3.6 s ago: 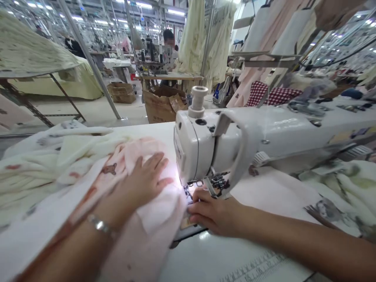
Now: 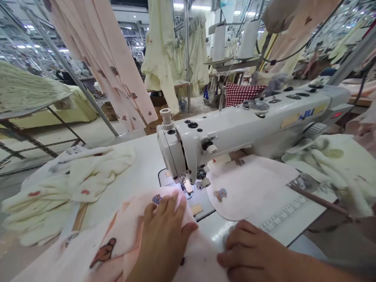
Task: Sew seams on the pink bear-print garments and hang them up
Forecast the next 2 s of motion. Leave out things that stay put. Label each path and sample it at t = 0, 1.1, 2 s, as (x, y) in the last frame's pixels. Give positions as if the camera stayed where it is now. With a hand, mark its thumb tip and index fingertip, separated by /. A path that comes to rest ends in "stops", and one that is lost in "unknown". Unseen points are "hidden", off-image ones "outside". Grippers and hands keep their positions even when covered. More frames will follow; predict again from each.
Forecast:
pink bear-print garment: (120, 239) (128, 224) (120, 256)
left hand: (186, 216)/(185, 198) (193, 232)/(194, 211) (193, 252)/(206, 243)
right hand: outside (215, 239)/(210, 234) outside

